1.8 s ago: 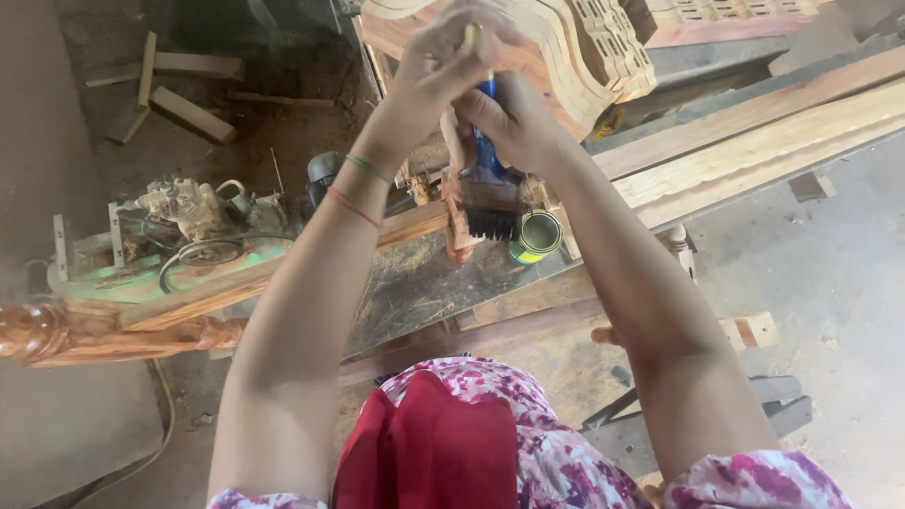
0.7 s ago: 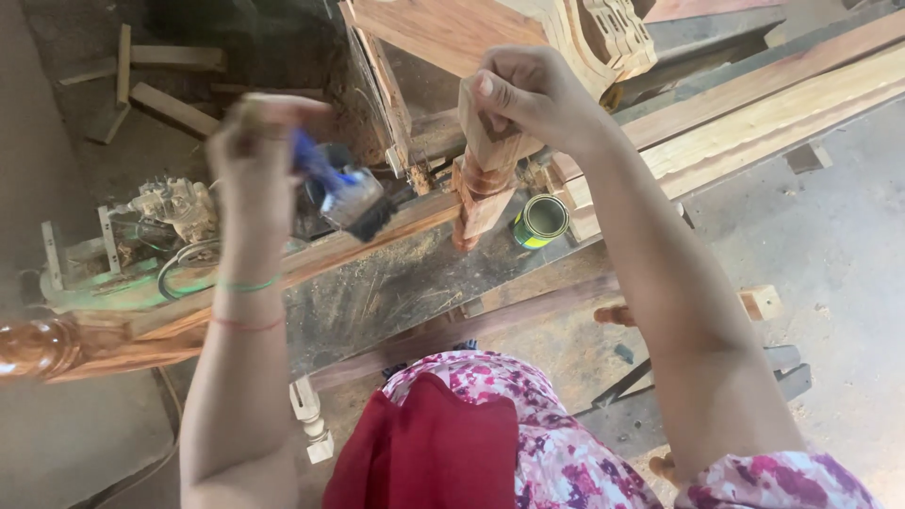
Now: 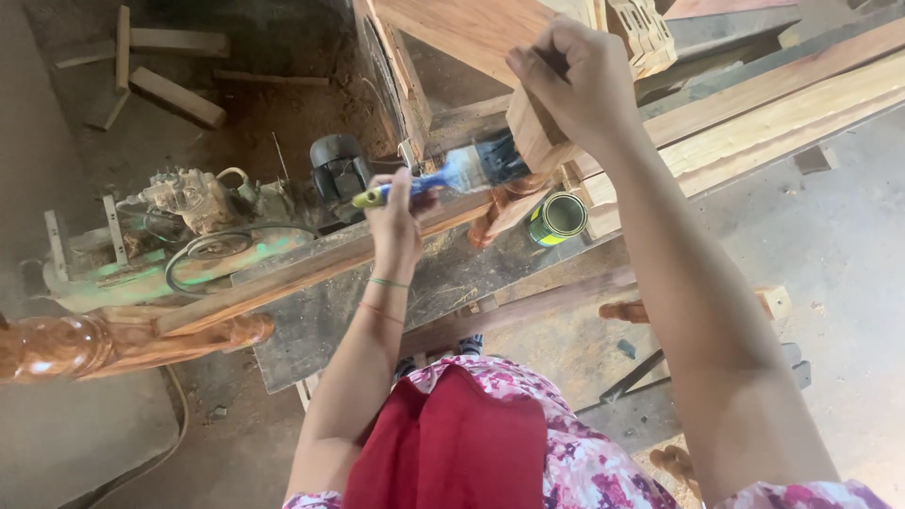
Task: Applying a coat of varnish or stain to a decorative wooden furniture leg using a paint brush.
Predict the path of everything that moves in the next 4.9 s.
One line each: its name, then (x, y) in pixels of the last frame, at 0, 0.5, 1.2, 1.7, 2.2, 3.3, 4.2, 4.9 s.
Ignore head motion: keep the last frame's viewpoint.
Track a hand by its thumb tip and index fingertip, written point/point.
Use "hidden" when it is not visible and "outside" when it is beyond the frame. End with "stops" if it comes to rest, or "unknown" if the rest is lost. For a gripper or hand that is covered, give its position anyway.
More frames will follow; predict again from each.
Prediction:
blue-handled paint brush: (447, 175) (454, 179) (433, 176) (427, 201) (459, 197) (456, 172) (507, 249) (447, 159)
wooden frame with two turned legs and a crossbar: (314, 263) (297, 265) (282, 268) (285, 263) (286, 270) (291, 269) (310, 258) (302, 270)
left hand: (401, 169)/(405, 181) (431, 188)/(431, 192) (430, 211)/(424, 206) (428, 244)/(422, 241) (450, 231)/(441, 228) (452, 212)/(442, 209) (487, 280)/(476, 272) (439, 192)/(429, 194)
right hand: (513, 56)/(542, 71) (528, 47)/(549, 60) (540, 38)/(557, 58) (548, 35)/(564, 56) (554, 32)/(570, 54) (550, 32)/(566, 56) (550, 32)/(560, 36) (551, 36)/(559, 36)

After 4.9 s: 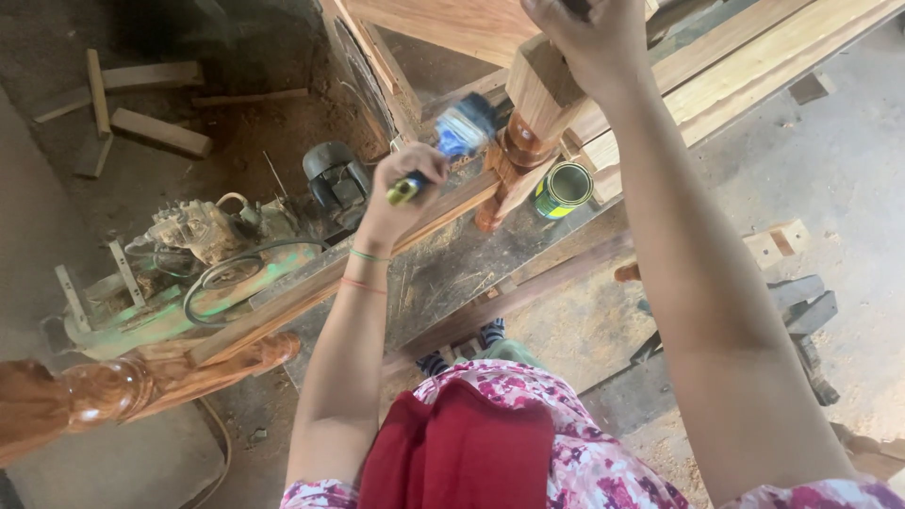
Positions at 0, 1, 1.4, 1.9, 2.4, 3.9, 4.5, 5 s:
blue-handled paint brush: (447, 144) (440, 11) (567, 24) outside outside (496, 52) (521, 56) (519, 83)
wooden frame with two turned legs and a crossbar: (322, 280) (392, 244) (353, 268) (452, 227) (491, 195) (571, 97) (569, 86) (575, 93)
left hand: (443, 179)/(435, 182) (464, 35)/(455, 39) (571, 14)/outside (608, 20)/outside (614, 65)/(613, 41) (617, 88)/(613, 60) stops
right hand: outside (523, 36)/(548, 20) (531, 20)/outside outside outside (489, 24)/(484, 52) (512, 19)/(512, 46) (514, 50)/(517, 67)

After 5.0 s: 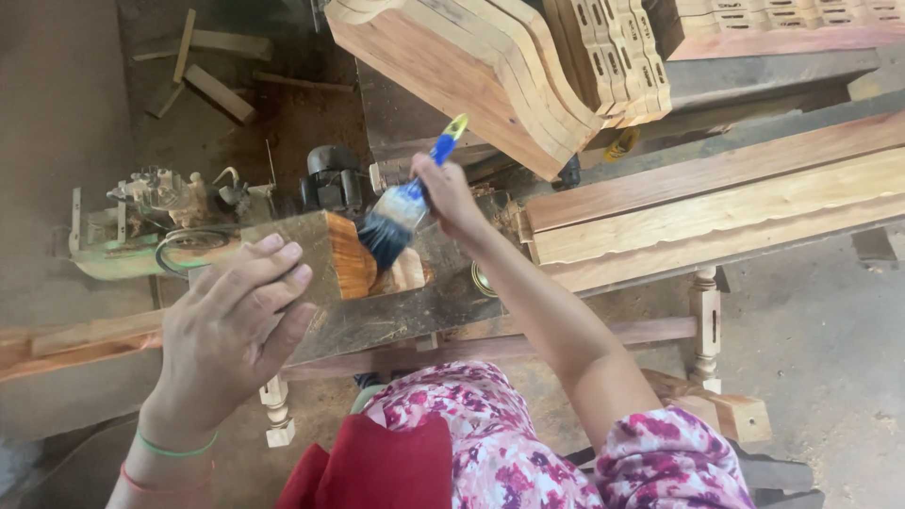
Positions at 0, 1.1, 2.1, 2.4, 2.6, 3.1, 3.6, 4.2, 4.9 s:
blue-handled paint brush: (413, 192) (399, 146) (401, 177) (503, 200) (525, 257) (500, 274) (515, 272) (520, 282) (516, 270)
wooden frame with two turned legs and a crossbar: (153, 328) (151, 322) (153, 333) (146, 335) (137, 353) (135, 358) (116, 374) (246, 334) (244, 338)
left hand: (315, 302)/(306, 273) (313, 300)/(304, 275) (311, 299)/(303, 277) (302, 287)/(294, 265) (290, 282)/(283, 263) (285, 273)/(278, 254) (276, 274)/(267, 255) (268, 280)/(258, 272) (252, 272)/(257, 269)
right hand: (414, 158)/(415, 176) (401, 118)/(402, 143) (383, 164)/(388, 182) (509, 183)/(504, 191) (525, 244)/(524, 252) (495, 273)/(501, 266) (514, 269)/(516, 268) (524, 285)/(524, 275) (521, 278)/(521, 267)

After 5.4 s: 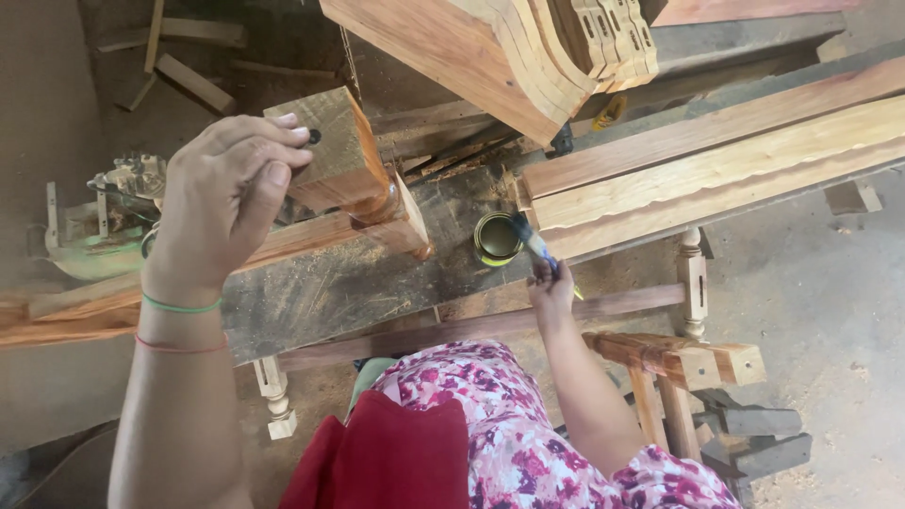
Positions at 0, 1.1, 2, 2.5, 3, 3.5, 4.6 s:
blue-handled paint brush: (539, 249) (415, 261) (388, 282) (438, 275) (438, 256) (388, 269) (417, 280)
wooden frame with two turned legs and a crossbar: (269, 247) (154, 287) (138, 301) (134, 296) (138, 299) (142, 297) (150, 292)
left hand: (282, 155)/(297, 160) (275, 122)/(311, 135) (273, 112)/(311, 127) (279, 108)/(313, 125) (279, 108)/(315, 123) (277, 105)/(312, 121) (226, 212)/(225, 188)
right hand: (563, 259)/(552, 255) (420, 296)/(434, 281) (368, 294)/(369, 307) (438, 307)/(451, 305) (442, 288)/(452, 287) (400, 305)/(413, 301) (423, 317)/(435, 312)

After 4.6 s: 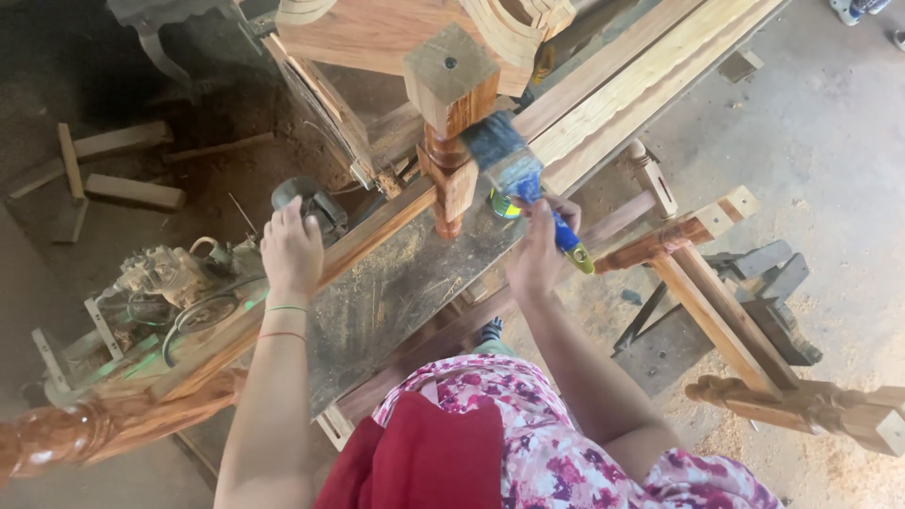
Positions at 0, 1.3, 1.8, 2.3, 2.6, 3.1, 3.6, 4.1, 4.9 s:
blue-handled paint brush: (523, 182) (471, 204) (416, 206) (367, 106) (334, 138) (359, 135) (371, 134) (377, 142) (435, 152)
left hand: (311, 215)/(299, 198) (300, 226)/(302, 239) (314, 226)/(316, 247) stops
right hand: (541, 207)/(545, 204) (495, 223)/(500, 215) (403, 233)/(400, 230) (350, 146)/(319, 121) (322, 178)/(294, 156) (338, 177)/(318, 155) (353, 169)/(336, 147) (347, 190)/(324, 163) (393, 163)/(387, 150)

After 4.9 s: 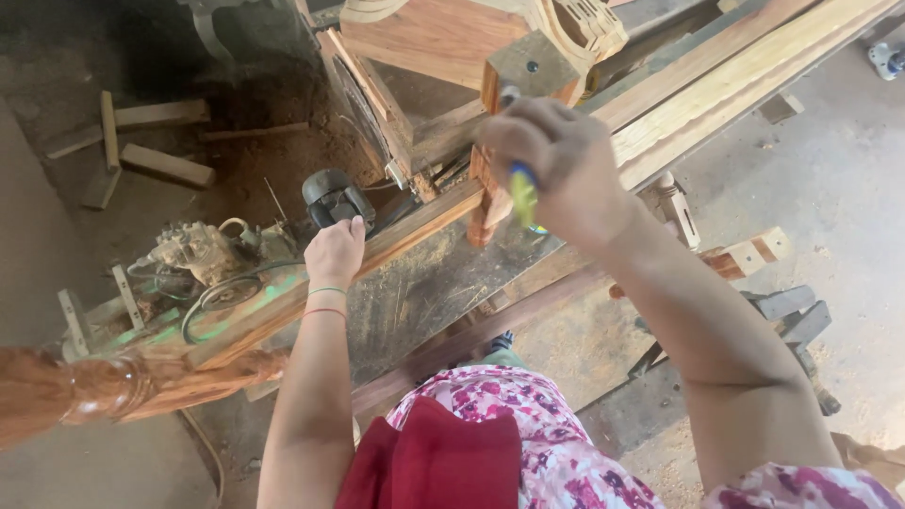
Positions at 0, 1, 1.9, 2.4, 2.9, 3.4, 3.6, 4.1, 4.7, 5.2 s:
blue-handled paint brush: (518, 156) (432, 87) (495, 8) outside outside outside outside outside (607, 60) (544, 247)
left hand: (357, 218)/(353, 236) (358, 219)/(356, 236) (360, 218)/(357, 235) (368, 234)/(354, 238) (371, 237)/(355, 240) (371, 235)/(354, 238) (370, 236)/(354, 237) (370, 237)/(355, 241) (365, 234)/(352, 243) (362, 234)/(349, 245)
right hand: (474, 162)/(473, 149) (419, 104)/(410, 86) outside outside outside outside outside outside (655, 16)/(630, 43) (582, 239)/(561, 249)

